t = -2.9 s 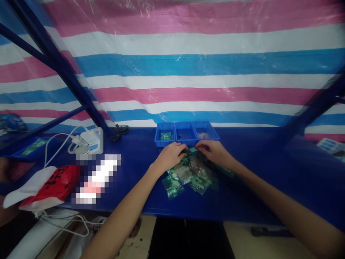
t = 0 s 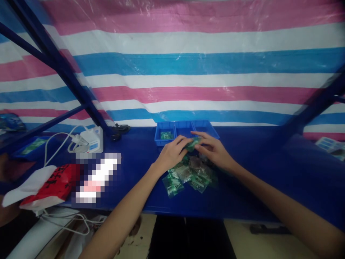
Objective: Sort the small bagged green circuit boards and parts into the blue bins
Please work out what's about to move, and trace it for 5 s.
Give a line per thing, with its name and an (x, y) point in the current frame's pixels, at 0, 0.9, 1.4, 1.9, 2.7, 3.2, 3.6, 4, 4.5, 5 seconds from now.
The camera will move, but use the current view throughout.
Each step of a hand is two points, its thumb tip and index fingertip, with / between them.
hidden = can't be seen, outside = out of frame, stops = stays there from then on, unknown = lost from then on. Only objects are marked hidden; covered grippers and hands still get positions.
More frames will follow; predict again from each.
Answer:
bagged green circuit board: (191, 145) (169, 128) (168, 131) (167, 134) stops
small clear bag of parts: hidden hidden hidden (196, 147) (191, 146) (192, 144) (192, 143) (193, 141) (203, 134) (204, 134)
left hand: (187, 149)/(193, 141) (169, 132)/(164, 122) (176, 138)/(177, 134) (188, 149)/(196, 142) (193, 152)/(192, 141) (188, 146)/(190, 144) (195, 153)/(192, 144) (189, 146)/(192, 138) (188, 149)/(190, 147) (186, 150)/(188, 149)
right hand: (196, 146)/(195, 150) (197, 145)/(194, 141) (203, 153)/(202, 153) (199, 141)/(202, 143) (195, 144)/(195, 143) (195, 146)/(194, 145) (194, 145)/(195, 149) (198, 143)/(196, 141) (207, 135)/(204, 130) (201, 153)/(199, 156)

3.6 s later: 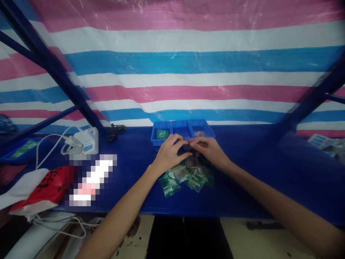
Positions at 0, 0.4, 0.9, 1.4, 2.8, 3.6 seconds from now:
small clear bag of parts: (188, 142) (188, 140) (198, 133) stops
left hand: (191, 152)/(188, 143) (185, 146)/(188, 138) (184, 148)/(186, 146) (182, 149)/(184, 148) (188, 149)/(189, 150) (186, 146)/(190, 145)
right hand: (190, 144)/(191, 148) (193, 142)/(192, 141) (203, 134)/(200, 129) (198, 152)/(196, 155) (190, 146)/(190, 149) (188, 147)/(190, 151)

